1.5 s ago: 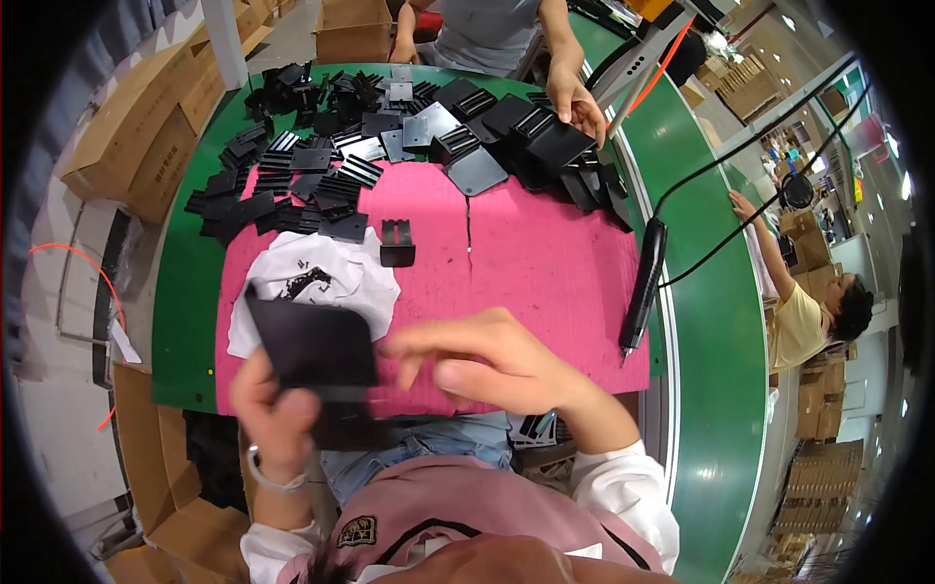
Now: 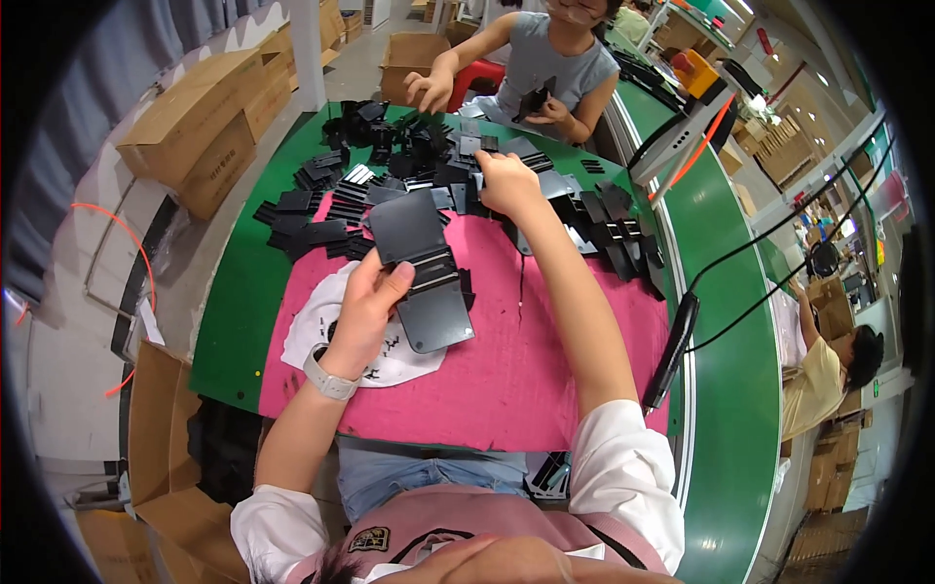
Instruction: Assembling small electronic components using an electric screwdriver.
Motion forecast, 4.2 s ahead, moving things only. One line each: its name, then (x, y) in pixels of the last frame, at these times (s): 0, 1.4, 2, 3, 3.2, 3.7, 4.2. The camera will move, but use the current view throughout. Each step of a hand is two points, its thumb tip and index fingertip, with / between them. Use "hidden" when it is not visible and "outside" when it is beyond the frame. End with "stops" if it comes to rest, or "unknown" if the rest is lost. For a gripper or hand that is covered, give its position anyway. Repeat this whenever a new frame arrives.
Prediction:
black hinged stand: (421, 272) (450, 313) (453, 319) (539, 348) stops
small black slotted plate: hidden (456, 312) (467, 318) (545, 342) (545, 342) (545, 342) hidden
left hand: (407, 261)/(418, 246) (431, 288)/(448, 287) (438, 295)/(455, 290) (337, 319)/(332, 313) (342, 304)/(335, 304) (432, 302)/(440, 306) (522, 335)/(529, 330)
right hand: (485, 185)/(481, 157) (476, 332)/(479, 310) (479, 343)/(487, 317) (569, 353)/(575, 327) (666, 333)/(684, 318) (647, 327)/(657, 314) (754, 348)/(731, 284)

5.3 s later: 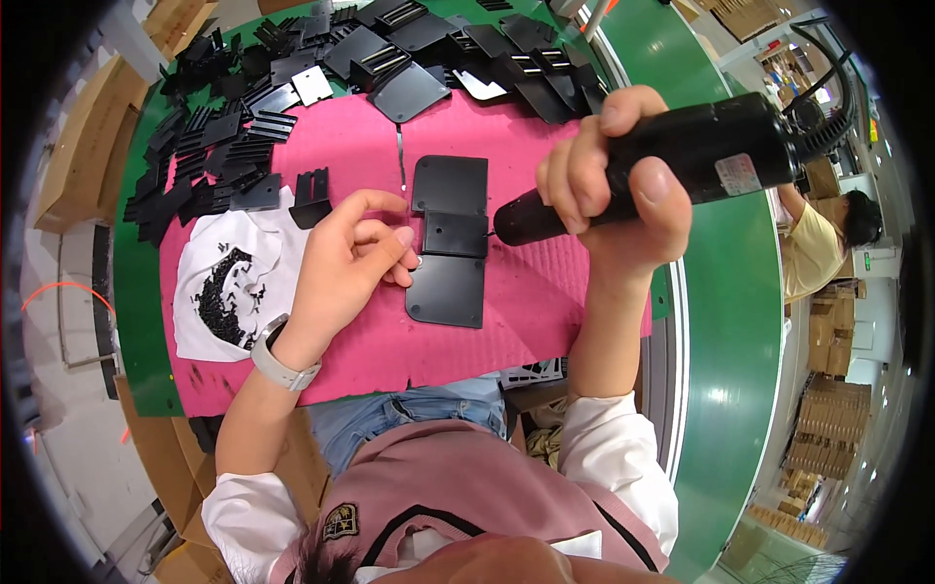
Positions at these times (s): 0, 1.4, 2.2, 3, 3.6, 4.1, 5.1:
black electric screwdriver: (650, 168) (625, 248) (578, 224) (467, 169) (438, 165) (625, 217) (582, 229)
black hinged stand: (447, 241) (445, 244) (445, 244) (450, 247) (451, 248) (451, 241) (212, 387)
left hand: (403, 231)/(403, 214) (409, 242)/(408, 244) (424, 260)/(424, 245) (432, 239)/(419, 203) (431, 237)/(419, 205) (437, 266)/(414, 200) (162, 399)/(163, 382)
right hand: (663, 175)/(606, 111) (747, 275)/(699, 184) (715, 214)/(659, 140) (463, 175)/(473, 132) (439, 173)/(458, 140) (588, 220)/(602, 152) (325, 371)/(292, 341)

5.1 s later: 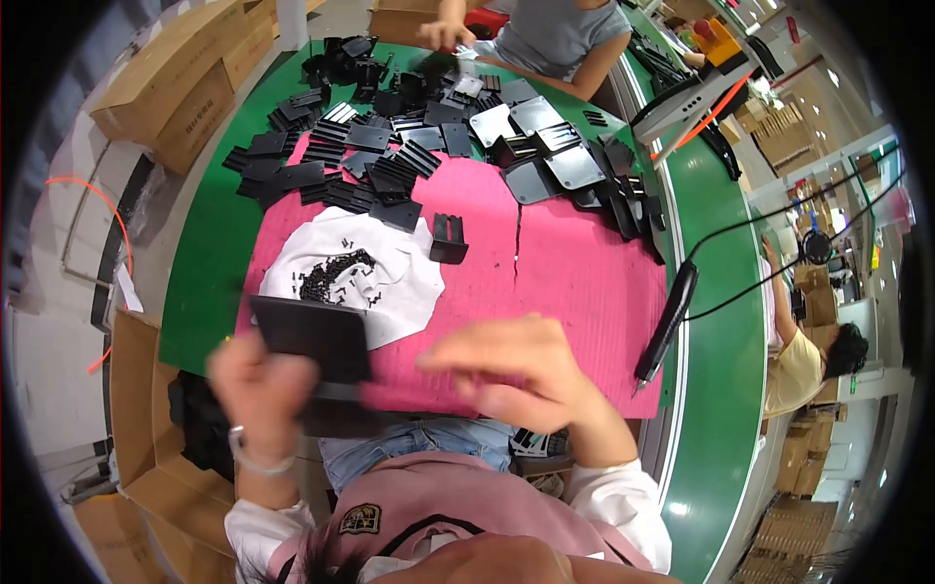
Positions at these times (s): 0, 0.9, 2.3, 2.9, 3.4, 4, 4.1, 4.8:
black electric screwdriver: (668, 321) (668, 321) (668, 321) (668, 321) (665, 310) (735, 331) (724, 335) (695, 327)
black hinged stand: hidden (485, 165) (452, 278) (532, 313) stops
small black slotted plate: hidden hidden (453, 276) (541, 311) stops
left hand: (250, 357)/(249, 341) (267, 249)/(282, 211) (391, 233)/(398, 220) (325, 270)/(318, 265) (321, 251)/(318, 248) (471, 274)/(480, 286) (498, 286)/(507, 300) (514, 330)/(516, 307)
right hand: (474, 376)/(449, 346) (482, 212)/(519, 150) (470, 306)/(471, 278) (612, 320)/(621, 300) (653, 296)/(676, 293) (771, 353)/(760, 250) (776, 372)/(768, 269) (741, 349)/(721, 285)

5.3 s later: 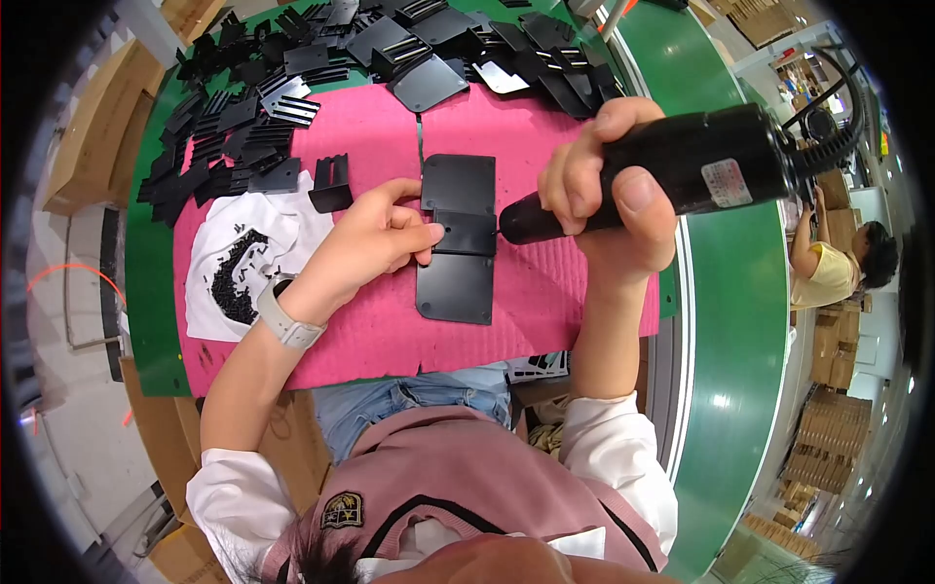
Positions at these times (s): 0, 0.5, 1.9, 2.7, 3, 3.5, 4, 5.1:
black electric screwdriver: (650, 175) (501, 130) (501, 189) (276, 245) (298, 213) (319, 207) (422, 230) (681, 184)
left hand: (440, 230)/(436, 196) (445, 232)/(440, 199) (428, 284)/(421, 265) (437, 227)/(427, 207) (440, 230)/(429, 205) (441, 231)/(428, 209) (440, 225)/(431, 205) (171, 425)/(178, 428)
right hand: (611, 174)/(599, 121) (564, 192)/(562, 147) (688, 166)/(607, 89) (505, 174)/(503, 122) (458, 191)/(475, 144) (460, 192)/(465, 144) (425, 240)/(436, 162) (621, 172)/(651, 137)

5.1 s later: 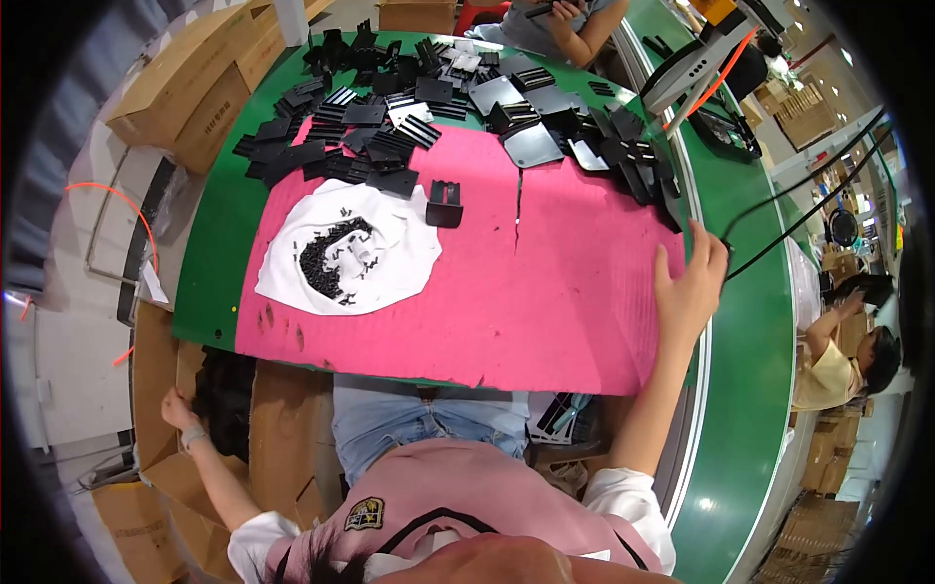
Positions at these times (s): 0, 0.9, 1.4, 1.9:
black electric screwdriver: (716, 263) (698, 290) stops
black hinged stand: (519, 121) (477, 107) (327, 161) (347, 175)
small black slotted plate: hidden hidden (397, 144) (432, 141)
left hand: (176, 380)/(181, 386) (377, 213)/(380, 189) (283, 156)/(304, 131) (313, 163)/(335, 146)
right hand: (670, 253)/(697, 228) (474, 154)/(518, 105) (405, 150)/(393, 117) (444, 167)/(435, 127)

